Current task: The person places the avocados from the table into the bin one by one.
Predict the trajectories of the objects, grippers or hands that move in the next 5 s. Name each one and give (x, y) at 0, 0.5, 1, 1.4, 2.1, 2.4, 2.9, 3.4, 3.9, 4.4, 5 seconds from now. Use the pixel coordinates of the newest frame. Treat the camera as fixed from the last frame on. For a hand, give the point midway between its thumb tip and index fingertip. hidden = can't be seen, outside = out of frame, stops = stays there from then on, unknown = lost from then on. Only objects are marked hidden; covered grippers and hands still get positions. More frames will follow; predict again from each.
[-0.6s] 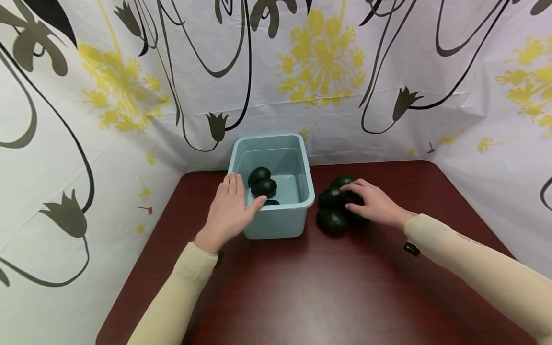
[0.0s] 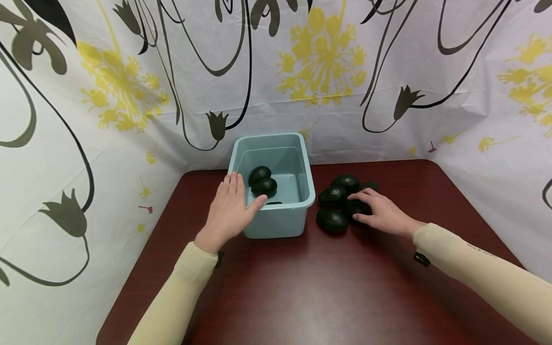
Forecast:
dark green avocado: (358, 210) (358, 211) (357, 211) (358, 211) (357, 211) (358, 209) (359, 207) (360, 202) (358, 198) (355, 193) (351, 189)
right hand: (356, 208) (357, 210) (357, 211) (356, 212) (356, 212) (357, 210) (358, 207) (359, 203) (360, 198) (359, 192) (354, 188)

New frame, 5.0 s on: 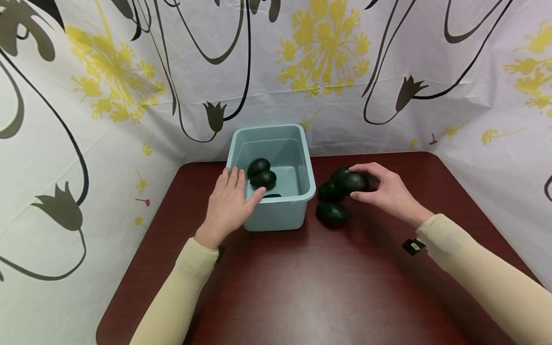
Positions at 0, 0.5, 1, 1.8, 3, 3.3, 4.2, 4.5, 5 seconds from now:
dark green avocado: (352, 183) (344, 179) (335, 176) (333, 169) (311, 165) (307, 165) (297, 171) (297, 173) (295, 178)
right hand: (356, 182) (349, 178) (340, 175) (337, 167) (316, 163) (312, 164) (301, 171) stops

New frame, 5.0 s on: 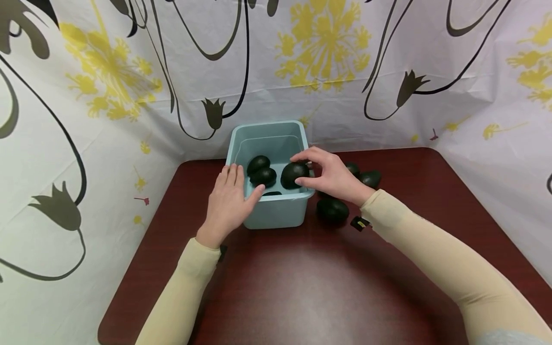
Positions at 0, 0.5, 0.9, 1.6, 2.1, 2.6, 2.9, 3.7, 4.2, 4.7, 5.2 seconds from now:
right hand: (299, 171) (303, 170) (310, 169) (327, 173) (336, 179) (341, 187) (343, 192) (343, 203) (342, 208) (339, 209) (337, 209)

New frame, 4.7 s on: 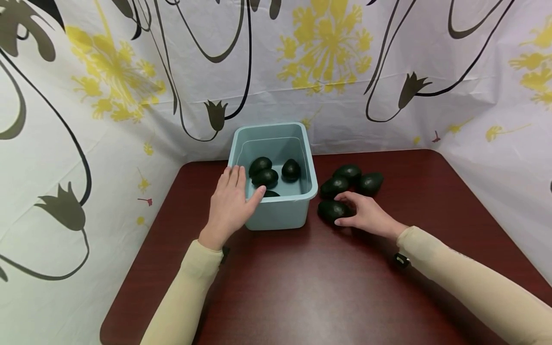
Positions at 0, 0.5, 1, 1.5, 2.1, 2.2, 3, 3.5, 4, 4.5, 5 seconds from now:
dark green avocado: (334, 212) (333, 212) (334, 213) (337, 212) (339, 211) (340, 209) (342, 201) (345, 197) (346, 194) (346, 191) (346, 187)
right hand: (341, 211) (339, 211) (340, 211) (342, 210) (344, 209) (345, 208) (348, 201) (351, 196) (353, 193) (352, 190) (351, 186)

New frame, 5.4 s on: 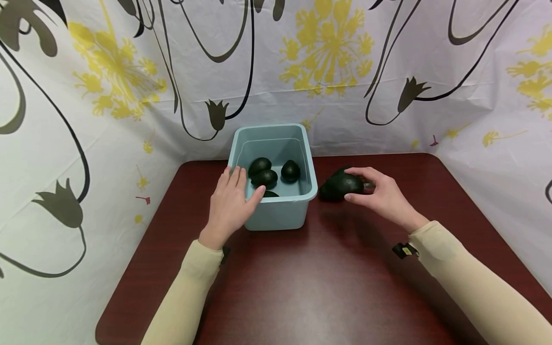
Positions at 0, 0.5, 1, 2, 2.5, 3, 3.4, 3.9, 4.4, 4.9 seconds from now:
dark green avocado: (346, 184) (342, 180) (336, 179) (336, 177) (336, 175) (330, 172) (325, 170) (320, 170) (314, 169) (306, 167)
right hand: (351, 183) (348, 179) (343, 177) (343, 176) (343, 174) (337, 171) (332, 170) (327, 169) (321, 168) (313, 167)

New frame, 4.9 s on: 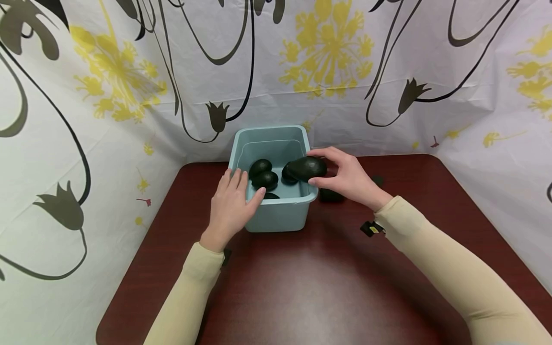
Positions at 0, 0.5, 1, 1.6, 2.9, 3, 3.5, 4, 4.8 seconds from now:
dark green avocado: (307, 169) (303, 169) (288, 197) hidden hidden hidden hidden hidden hidden
right hand: (314, 168) (308, 168) (309, 169) (311, 169) (326, 171) (328, 171) (341, 172) (352, 176) (366, 180)

